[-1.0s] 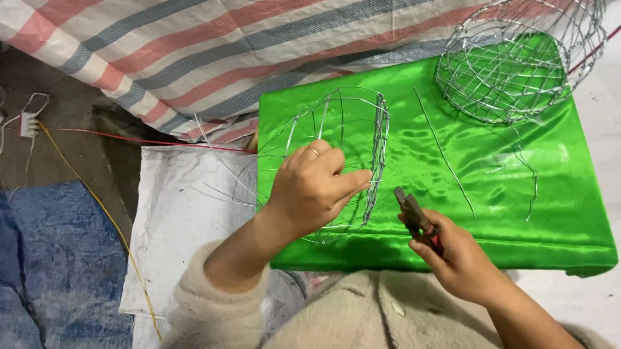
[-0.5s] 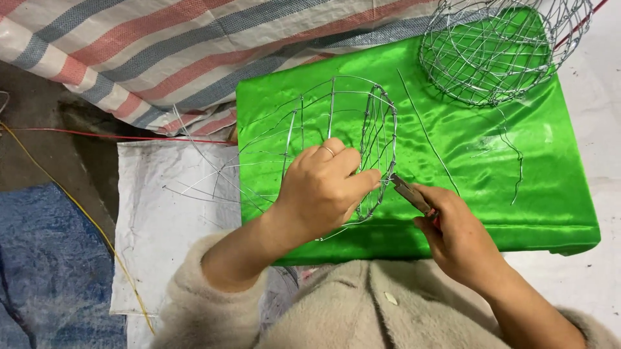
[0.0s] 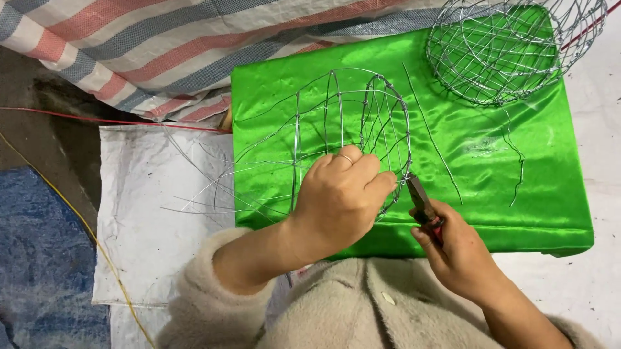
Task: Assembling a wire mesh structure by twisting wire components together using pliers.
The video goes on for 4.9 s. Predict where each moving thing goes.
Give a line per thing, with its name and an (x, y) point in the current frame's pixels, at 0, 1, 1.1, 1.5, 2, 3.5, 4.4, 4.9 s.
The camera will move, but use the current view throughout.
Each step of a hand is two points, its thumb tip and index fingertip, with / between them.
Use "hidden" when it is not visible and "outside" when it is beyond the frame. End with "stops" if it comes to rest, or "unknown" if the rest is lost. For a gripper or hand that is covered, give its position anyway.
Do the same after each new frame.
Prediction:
open wire cage frame: (332, 147) (335, 148) (337, 147) (345, 149) (344, 156) (349, 147) (337, 132) (341, 151)
red and black pliers: (427, 215) (435, 222) (439, 220) (452, 213) (459, 219) (465, 221) (412, 252) (417, 247)
left hand: (381, 169)/(379, 188) (383, 175)/(381, 196) (389, 177)/(386, 192) (381, 186)/(379, 209) (388, 201)/(387, 224) (385, 199)/(381, 226) (383, 169)/(369, 189) (407, 197)/(409, 196)
right hand: (417, 234)/(420, 206) (426, 243)/(427, 209) (432, 241)/(433, 204) (455, 232)/(455, 192) (460, 230)/(457, 195) (455, 214)/(463, 208) (412, 277)/(390, 253) (404, 268)/(384, 257)

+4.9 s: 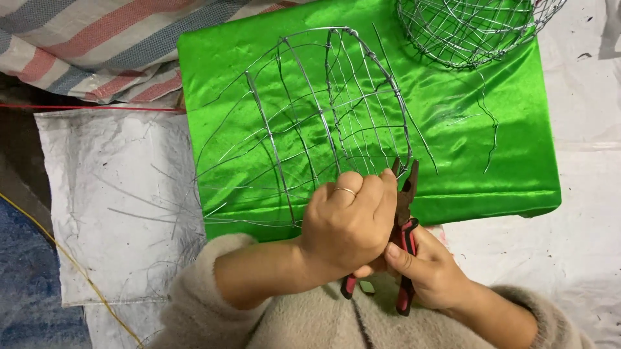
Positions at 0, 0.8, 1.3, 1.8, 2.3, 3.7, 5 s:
open wire cage frame: (310, 131) (314, 132) (309, 134) (315, 132) (313, 134) (300, 92) (299, 51)
red and black pliers: (398, 228) (398, 228) (397, 229) (398, 232) (397, 234) (384, 161) (384, 137)
left hand: (387, 179)/(389, 177) (394, 179)/(393, 177) (392, 178)/(391, 178) (396, 173)/(383, 192) (391, 178)/(388, 188) (331, 145)/(345, 129) (296, 98)/(293, 80)
right hand: (385, 251)/(364, 240) (389, 241)/(372, 254) (399, 243)/(366, 258) (389, 254)/(362, 255) (378, 248)/(375, 262) (369, 176)/(355, 153) (374, 152)/(354, 123)

